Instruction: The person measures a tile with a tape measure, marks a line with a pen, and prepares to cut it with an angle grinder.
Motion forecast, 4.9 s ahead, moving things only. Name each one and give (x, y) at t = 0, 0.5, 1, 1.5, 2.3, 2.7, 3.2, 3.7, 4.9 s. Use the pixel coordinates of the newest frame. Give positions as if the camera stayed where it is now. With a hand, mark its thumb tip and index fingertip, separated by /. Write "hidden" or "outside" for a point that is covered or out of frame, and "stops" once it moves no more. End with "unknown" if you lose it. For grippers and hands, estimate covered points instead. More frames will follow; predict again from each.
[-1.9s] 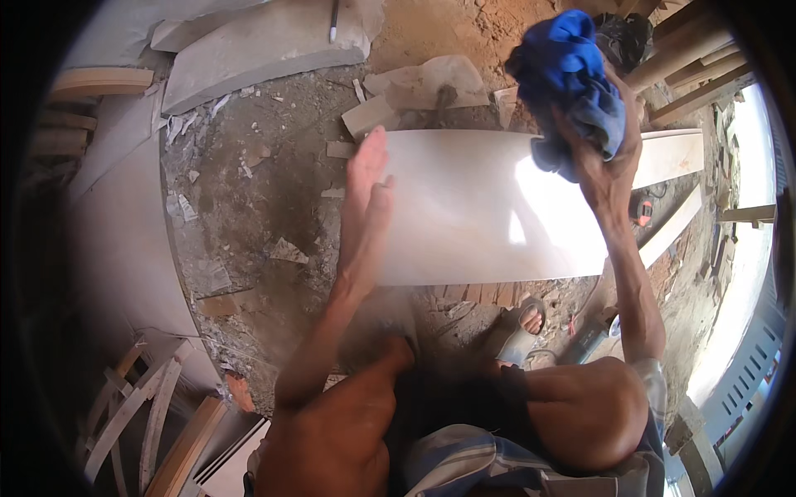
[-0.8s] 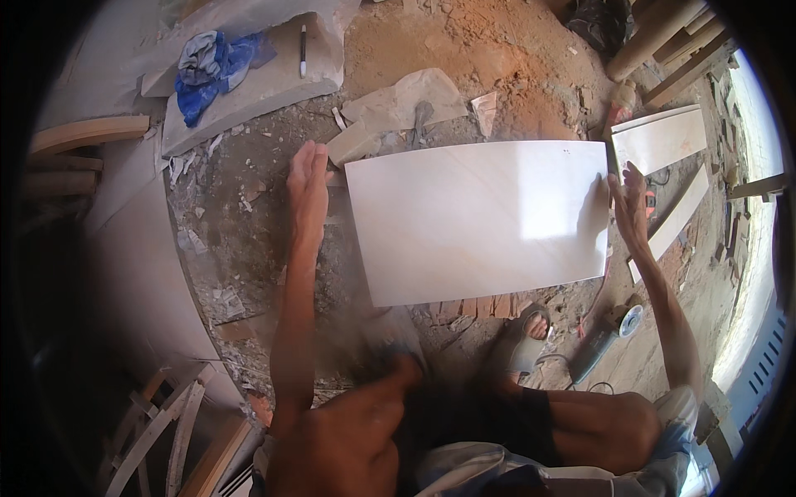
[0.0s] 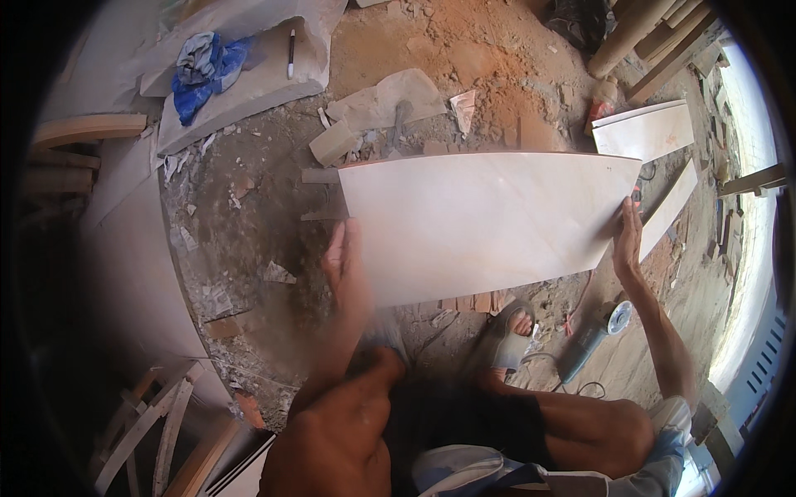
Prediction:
large cream ceramic tile: (485, 224) (478, 213) (468, 228) (468, 230) (469, 238) stops
black and white marker pen: (291, 53) (291, 53) (291, 53) (292, 51) (321, 58) (526, 162) (581, 184) hidden (514, 251)
small white pen cap: hidden hidden hidden hidden hidden hidden (533, 215) (498, 239) (462, 233)
left hand: (350, 222)/(368, 220) (336, 172)/(357, 179) (361, 164)/(363, 163) (303, 55)/(293, 54) (315, 81)/(313, 74) (496, 185)/(490, 168) (529, 216)/(528, 203) (490, 218)/(511, 231) (495, 232)/(486, 230)
right hand: (631, 200)/(618, 194) (623, 208)/(608, 205) (589, 255)/(575, 256) (592, 267)/(592, 243) (622, 202)/(618, 202) (563, 196)/(549, 178) (589, 176)/(558, 177) unknown

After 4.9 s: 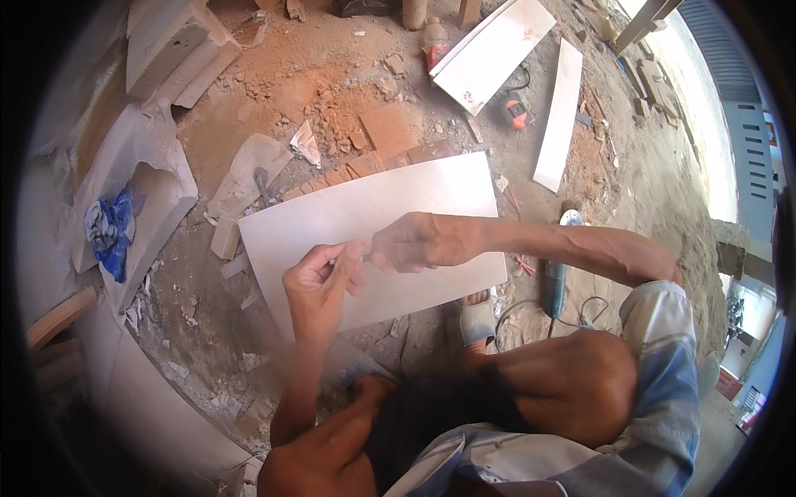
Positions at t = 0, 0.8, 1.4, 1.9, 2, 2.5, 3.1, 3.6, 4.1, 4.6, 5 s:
large cream ceramic tile: (377, 236) (375, 252) (377, 246) (389, 249) stops
black and white marker pen: (371, 257) (488, 136) (528, 97) (465, 155) (439, 180) (382, 227) (427, 187) (497, 134) (554, 150) (481, 169) (485, 148)
orange and black tape measure: (515, 112) (514, 109) (513, 109) (464, 159) (406, 203) (357, 266) (374, 210) (431, 159) (462, 145) (436, 151) (458, 152)
left hand: (358, 245)/(359, 244) (247, 271)/(245, 268) (267, 313)/(271, 311) (354, 245)/(350, 228) (365, 241)/(363, 222) (338, 276)/(339, 260) (267, 285)/(267, 277) (258, 274)/(255, 272) (260, 285)/(259, 281) (257, 292)/(253, 291) (259, 292)/(253, 294)
right hand: (378, 263)/(391, 270) (502, 130)/(527, 120) (498, 117)/(526, 113) (499, 137)/(461, 128) (433, 191)/(410, 173) (362, 270)/(379, 239) (405, 184)/(406, 183) (466, 126)/(493, 137) (572, 123)/(534, 125) (462, 162)/(462, 148) (450, 170)/(472, 129)

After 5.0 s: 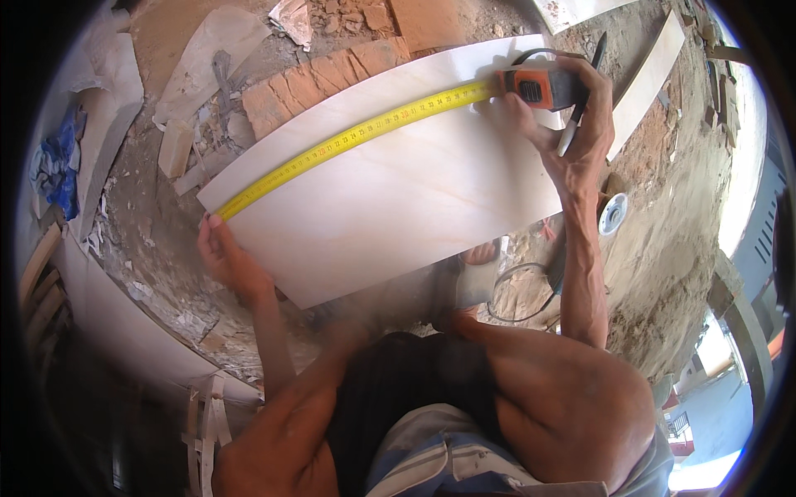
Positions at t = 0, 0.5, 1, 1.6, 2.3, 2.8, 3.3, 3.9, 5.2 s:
black and white marker pen: (581, 97) (624, 120) (497, 131) (511, 126) (531, 159) (535, 145) (534, 140) (533, 138) (593, 114)
orange and black tape measure: (542, 86) (551, 70) stops
left hand: (214, 220)/(210, 216) (210, 220)/(210, 215) (207, 215)/(201, 214) (422, 115)/(418, 90) (448, 104)/(430, 87) (449, 103)/(428, 89) (442, 96)/(423, 92) (442, 96)/(422, 90) (450, 104)/(427, 91)
right hand: (511, 100)/(565, 60) (587, 90)/(612, 61) (474, 137)/(475, 115) (487, 123)/(482, 108) (500, 135)/(512, 112) (490, 116)/(497, 108) (481, 111)/(493, 107) (480, 109)/(488, 102) (531, 83)/(582, 45)

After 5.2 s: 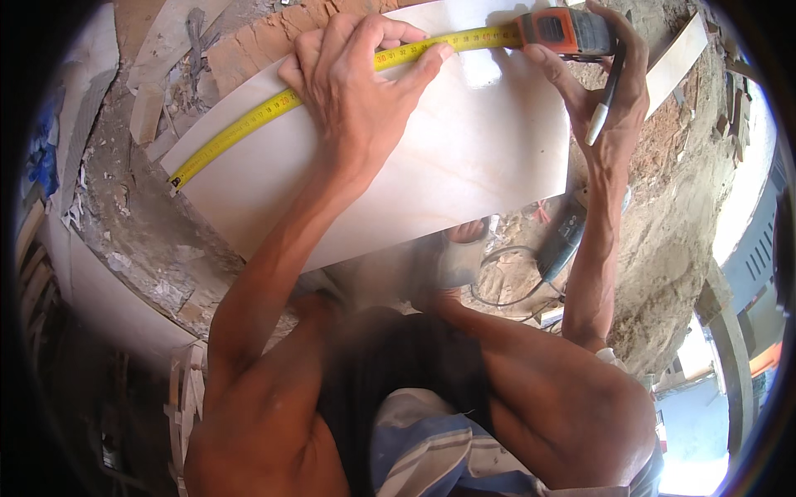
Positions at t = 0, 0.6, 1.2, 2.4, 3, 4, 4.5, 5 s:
black and white marker pen: (608, 89) (577, 238) (580, 230) (508, 236) (526, 234) (525, 231) (526, 229) (574, 315)
orange and black tape measure: (566, 32) (567, 196) (564, 200) (564, 186) stops
left hand: (440, 61)/(413, 45) (436, 189)/(443, 185) (461, 193)/(465, 184) (471, 189)/(457, 181) stops
right hand: (539, 46)/(602, 13) (541, 184)/(603, 163) (551, 184)/(600, 166) (494, 214)/(509, 202) (493, 199)/(505, 202) (487, 197)/(502, 198) (487, 196)/(502, 199) (566, 260)/(572, 238)

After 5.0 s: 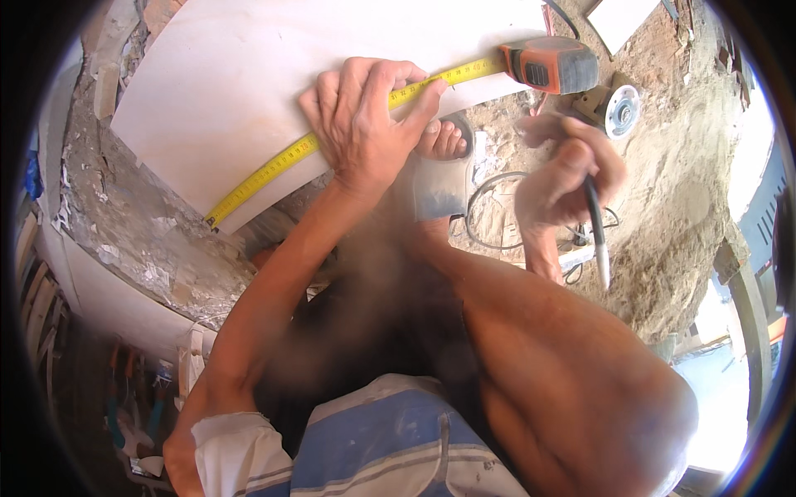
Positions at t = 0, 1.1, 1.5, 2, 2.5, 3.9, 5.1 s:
black and white marker pen: (596, 224) (661, 43) outside outside outside (499, 204) (510, 185)
orange and black tape measure: (551, 65) outside outside outside outside stops
narrow cream tile strip: (621, 20) (621, 20) (621, 20) (621, 20) (621, 20) (326, 15) (358, 2)
right hand: (569, 141)/(572, 115) outside outside outside outside (462, 161)/(492, 164) (460, 144)/(484, 150)

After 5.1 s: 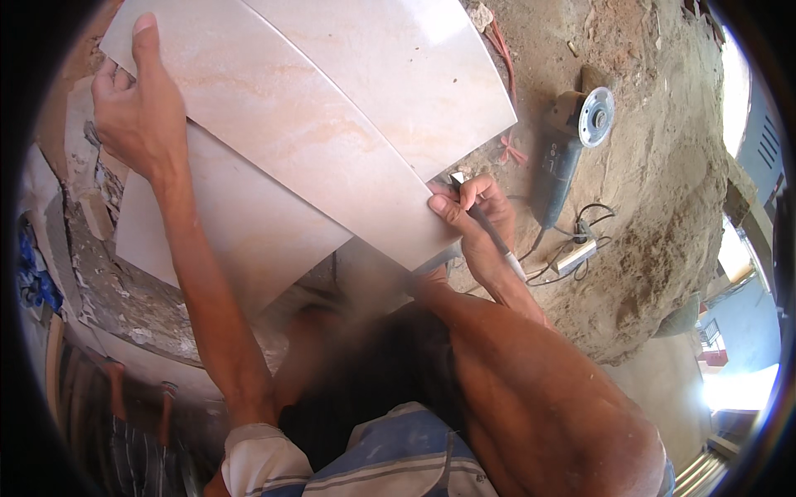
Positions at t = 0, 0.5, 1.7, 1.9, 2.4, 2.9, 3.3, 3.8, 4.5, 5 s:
black and white marker pen: (491, 232) (493, 236) (494, 232) (494, 233) (497, 232) (507, 240) (451, 61) outside outside outside
narrow cream tile strip: (292, 118) (285, 119) (278, 110) (279, 112) (281, 111) (289, 123) (294, 116) (300, 117) stops
left hand: (158, 18)/(122, 58) (162, 23)/(120, 71) (151, 38)/(138, 67) (151, 38)/(138, 68) (152, 39)/(139, 69) (241, 75)/(162, 23) (322, 191)/(272, 90) (333, 189)/(277, 92) (339, 189)/(279, 90) (339, 187)/(278, 89)
right hand: (437, 202)/(461, 204) (438, 201)/(462, 204) (441, 204)/(467, 206) (441, 203)/(466, 205) (440, 202)/(466, 203) (469, 197)/(481, 193) (380, 37)/(387, 30) outside outside outside

